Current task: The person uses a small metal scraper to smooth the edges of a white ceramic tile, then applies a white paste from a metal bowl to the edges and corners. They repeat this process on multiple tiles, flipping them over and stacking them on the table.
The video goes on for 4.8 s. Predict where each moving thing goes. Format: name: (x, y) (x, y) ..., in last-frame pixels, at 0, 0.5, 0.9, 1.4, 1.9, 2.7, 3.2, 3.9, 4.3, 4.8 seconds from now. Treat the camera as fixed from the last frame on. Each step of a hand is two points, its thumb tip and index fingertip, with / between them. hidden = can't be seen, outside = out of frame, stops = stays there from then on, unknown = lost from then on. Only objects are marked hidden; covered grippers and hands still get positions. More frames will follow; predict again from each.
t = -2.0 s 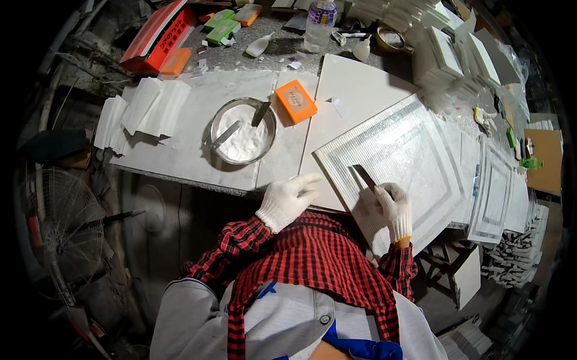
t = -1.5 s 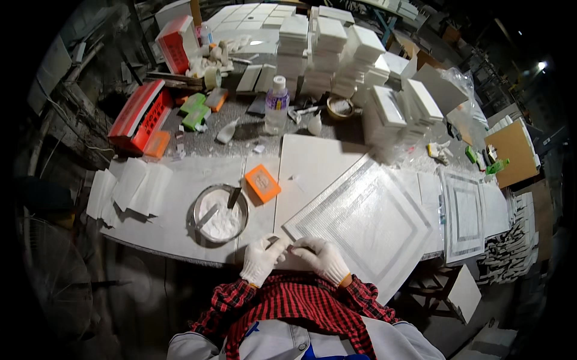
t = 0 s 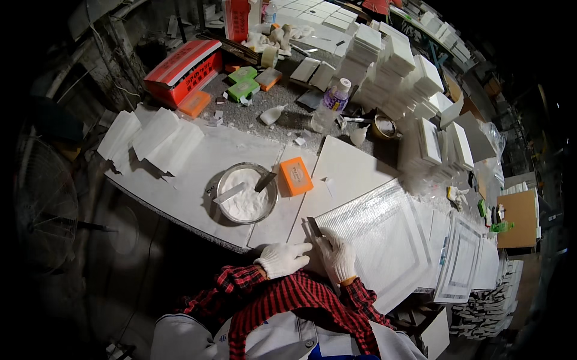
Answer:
small metal scraper: (316, 230) (319, 222) (317, 225) (314, 226) (313, 230) (311, 242) (307, 238) (306, 237) (299, 246) (313, 246)
left hand: (306, 259)/(309, 247) (301, 218)/(300, 211) (309, 211)/(308, 208) (309, 214)/(303, 214) (308, 217)/(301, 217) (330, 221)/(330, 215) (324, 220)/(331, 215) (323, 220)/(331, 214) (320, 223)/(326, 216) (319, 222)/(326, 217)
right hand: (320, 240)/(323, 231) (325, 234)/(326, 224) (323, 236)/(324, 225) (319, 234)/(320, 224) (320, 238)/(320, 229) (313, 248)/(315, 235) (306, 251)/(311, 239) (307, 250)/(311, 236) (305, 260)/(310, 248) (313, 260)/(320, 248)

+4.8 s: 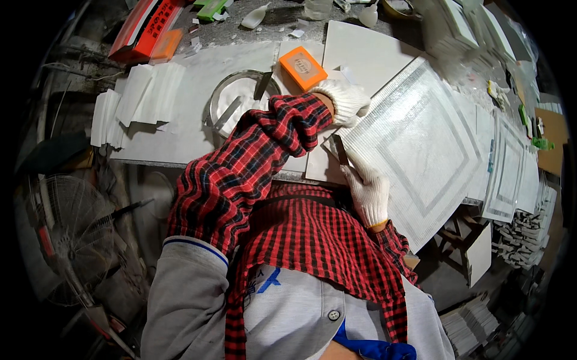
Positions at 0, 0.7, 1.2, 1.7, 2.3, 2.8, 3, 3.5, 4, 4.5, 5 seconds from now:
small metal scraper: (341, 151) (330, 139) (334, 144) (335, 144) (331, 145) (335, 149) (356, 149) (360, 153) (339, 165) (337, 151) (332, 137)
left hand: (344, 121)/(351, 113) (340, 117)/(349, 109) (342, 118)/(350, 110) (344, 116)/(351, 108) (344, 117)/(350, 108) (344, 117)/(351, 109) (350, 109)/(353, 104) (319, 166)/(339, 155) (334, 166)/(323, 152) (322, 152)/(319, 147) (319, 130)/(312, 129)
right hand: (344, 168)/(350, 152) (332, 155)/(336, 140) (337, 159)/(340, 143) (343, 160)/(344, 143) (340, 158)/(338, 143) (348, 161)/(344, 146) (365, 166)/(365, 150) (367, 171)/(369, 153) (346, 179)/(342, 159) (351, 153)/(352, 148) (346, 138)/(342, 130)

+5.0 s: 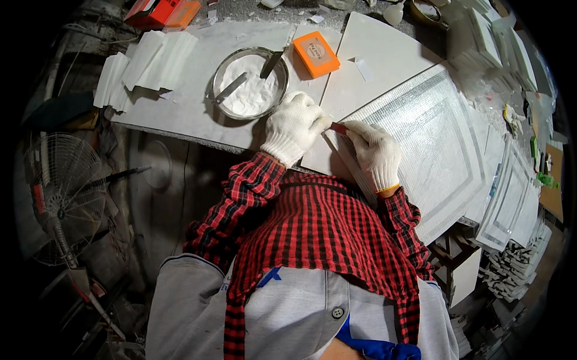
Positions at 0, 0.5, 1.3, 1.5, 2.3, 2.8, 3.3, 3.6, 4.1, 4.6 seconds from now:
large white tile with grey square borders: (420, 148) (420, 148) (420, 148) (420, 148) (420, 148) (425, 155) (423, 154) (424, 156) (449, 164) (477, 170)
small metal scraper: (337, 128) (337, 131) (334, 148) (332, 150) (346, 175) (434, 249) (419, 238) (429, 246) (460, 271) hidden
left hand: (325, 119)/(318, 117) (327, 122)/(319, 121) (326, 139)/(320, 134) (324, 140)/(319, 134) (314, 165)/(315, 150) (325, 173)/(348, 131) (321, 159)/(332, 111) (317, 143)/(326, 100) (399, 128)/(407, 102) (472, 133)/(468, 109)
right hand: (352, 131)/(348, 123) (352, 135)/(349, 129) (347, 156)/(344, 146) (344, 158)/(342, 147) (348, 192)/(351, 188) (430, 254)/(425, 248) (419, 248)/(415, 244) (431, 257)/(426, 253) (471, 278)/(461, 278) (493, 301)/(494, 294)

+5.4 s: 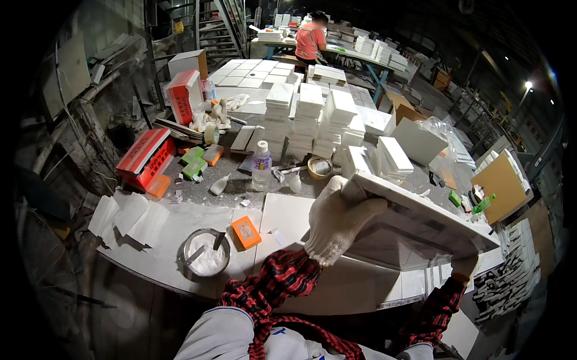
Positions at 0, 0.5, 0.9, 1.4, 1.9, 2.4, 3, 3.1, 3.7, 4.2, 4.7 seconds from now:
large white tile with grey square borders: (415, 225) (407, 232) (409, 233) (400, 237) (395, 237) (399, 223) (395, 225) (394, 224) (347, 258) (339, 242) (352, 255)
small metal scraper: hidden hidden hidden (369, 195) (374, 188) (461, 218) (474, 258) (465, 262) (245, 267) (220, 260) (225, 264)
left hand: (382, 205)/(360, 193) (354, 230)/(340, 210) (360, 236)/(366, 215) (364, 234)/(367, 222) (365, 233)/(365, 218) (361, 226)/(362, 211) (345, 223)/(348, 202) (345, 217)/(351, 196) (394, 247)/(394, 241) (383, 228)/(382, 216) (398, 248)/(402, 235)
right hand: (456, 246)/(458, 241) (454, 228)/(451, 227) (497, 251)/(499, 241) (378, 221)/(386, 204) (386, 220)/(389, 201) (451, 240)/(463, 223) (464, 259)/(460, 255) (455, 266)/(451, 260) (251, 281)/(254, 272) (227, 265)/(229, 263) (233, 268)/(234, 267)

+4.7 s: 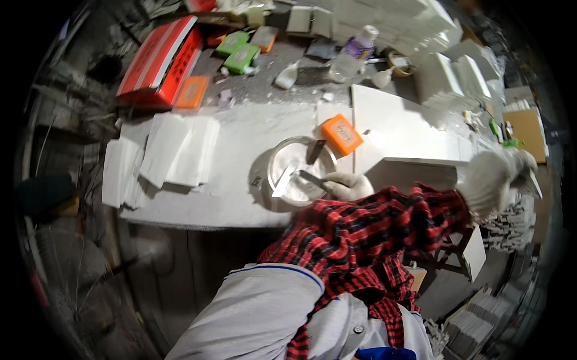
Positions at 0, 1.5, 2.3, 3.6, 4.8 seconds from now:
large white tile with grey square borders: (464, 174) (527, 170) (527, 166) (528, 167) (528, 156)
small metal scraper: (314, 180) (516, 155) (519, 155) (518, 158) hidden
left hand: (518, 187)/(523, 179) (510, 143)/(514, 126) (505, 139)/(513, 122) (507, 141)/(512, 121) (517, 141)/(521, 126)
right hand: (328, 184)/(324, 181) (532, 182)/(521, 174) (532, 181)/(524, 175) (531, 186)/(523, 177) (389, 204)/(395, 189)

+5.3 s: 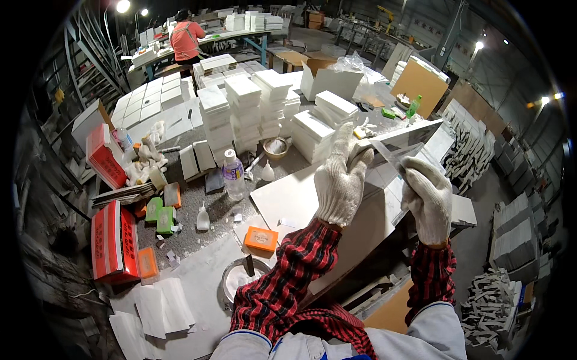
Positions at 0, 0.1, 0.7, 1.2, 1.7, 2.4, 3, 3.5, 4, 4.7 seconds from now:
large white tile with grey square borders: (399, 148) (401, 146) (401, 143) (401, 142) (401, 148) (378, 165) (373, 153) (370, 141) (378, 143) (386, 143)
small metal scraper: (389, 157) (381, 149) (374, 149) (375, 145) (393, 146) (273, 275) (274, 282) hidden hidden hidden
small white squeeze bottle: (268, 172) (268, 172) (268, 172) (268, 172) (268, 172) (268, 172) (268, 172) (268, 172) (267, 170) (266, 201)
left hand: (365, 153)/(345, 127) (366, 154)/(343, 127) (362, 156)/(340, 128) (365, 157)/(344, 129) (361, 154)/(342, 127) (367, 143)/(347, 119) (368, 143)/(342, 116) (370, 149)/(347, 117) (363, 166)/(347, 131) (361, 154)/(344, 123)
right hand: (412, 172)/(403, 163) (408, 165)/(399, 157) (402, 159)/(391, 152) (403, 152)/(395, 146) (417, 157)/(407, 150) (298, 279)/(292, 269) (277, 216)/(281, 205) (269, 183)/(285, 175) (268, 177)/(274, 173) (265, 205)/(262, 199)

